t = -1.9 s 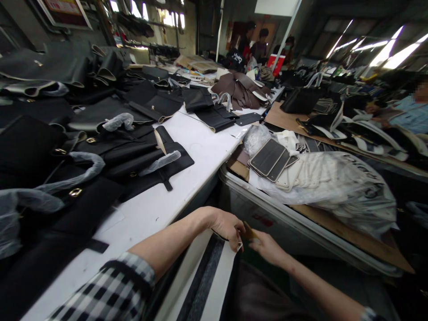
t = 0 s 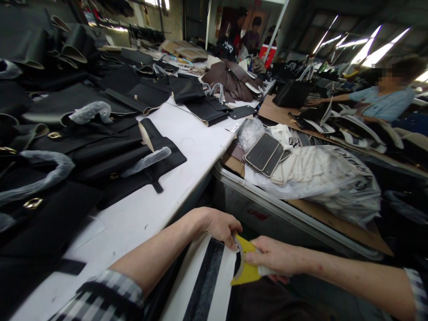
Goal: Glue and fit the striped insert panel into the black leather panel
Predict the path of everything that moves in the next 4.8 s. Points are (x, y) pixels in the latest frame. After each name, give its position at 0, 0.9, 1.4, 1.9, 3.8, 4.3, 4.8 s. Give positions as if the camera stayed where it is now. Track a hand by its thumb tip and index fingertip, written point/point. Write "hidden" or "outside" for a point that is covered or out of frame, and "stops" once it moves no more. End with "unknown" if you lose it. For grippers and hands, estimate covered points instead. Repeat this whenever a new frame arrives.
yellow plastic scraper tool: (248, 262) (233, 284) (277, 301) (255, 244) hidden (215, 220) (208, 220)
white insert panel with black stripe: (206, 279) (200, 301) (206, 306) (211, 308) (204, 299) (202, 300) (206, 286)
left hand: (235, 255)/(242, 233) (237, 254)/(239, 250) (243, 261)/(244, 247) (244, 251)/(242, 244) (196, 237)/(203, 226) (201, 243)/(201, 224) (203, 238)/(195, 215)
right hand: (245, 257)/(251, 270) (228, 268)/(247, 310) (275, 304)/outside (244, 241)/(235, 239) unknown

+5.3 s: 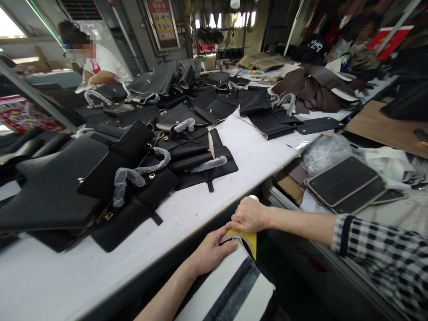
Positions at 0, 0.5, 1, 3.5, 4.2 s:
yellow plastic scraper tool: (245, 235) (247, 241) (252, 258) outside outside
white insert panel with black stripe: (231, 289) (230, 292) outside outside outside
left hand: (239, 244)/(242, 232) (239, 243)/(241, 239) (232, 241)/(239, 257) outside outside
right hand: (227, 225)/(241, 223) (229, 226)/(242, 228) (234, 239)/(246, 245) outside outside

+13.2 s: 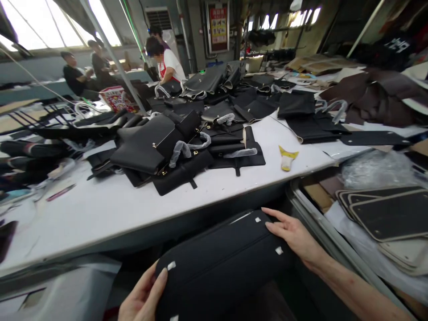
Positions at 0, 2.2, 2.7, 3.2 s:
black leather panel with metal studs: (221, 266) (217, 248) (218, 257) (217, 259)
right hand: (266, 223)/(262, 211) (252, 215)/(251, 206) (246, 223)/(250, 211) (261, 235)/(265, 220)

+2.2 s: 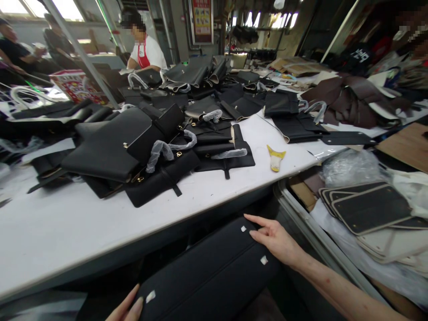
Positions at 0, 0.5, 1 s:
black leather panel with metal studs: (206, 276) (208, 289) (207, 293)
right hand: (247, 231)/(243, 216) (240, 241)/(243, 221) (257, 253)/(259, 231)

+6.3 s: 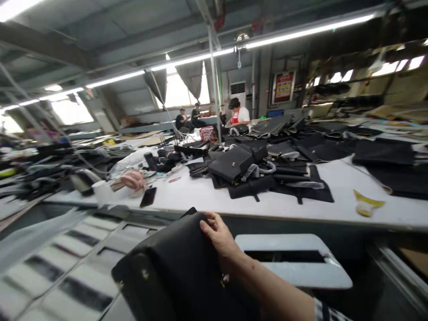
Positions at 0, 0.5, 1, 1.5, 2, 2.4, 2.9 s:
black leather panel with metal studs: (144, 290) outside (213, 312) (221, 308) (223, 288) (227, 275) (227, 275)
right hand: (204, 218)/(206, 213) (206, 291)/(207, 261) (223, 264)/(221, 261) (233, 262)/(234, 259) (234, 254)/(237, 260) (241, 239)/(244, 251) (242, 246)/(253, 263)

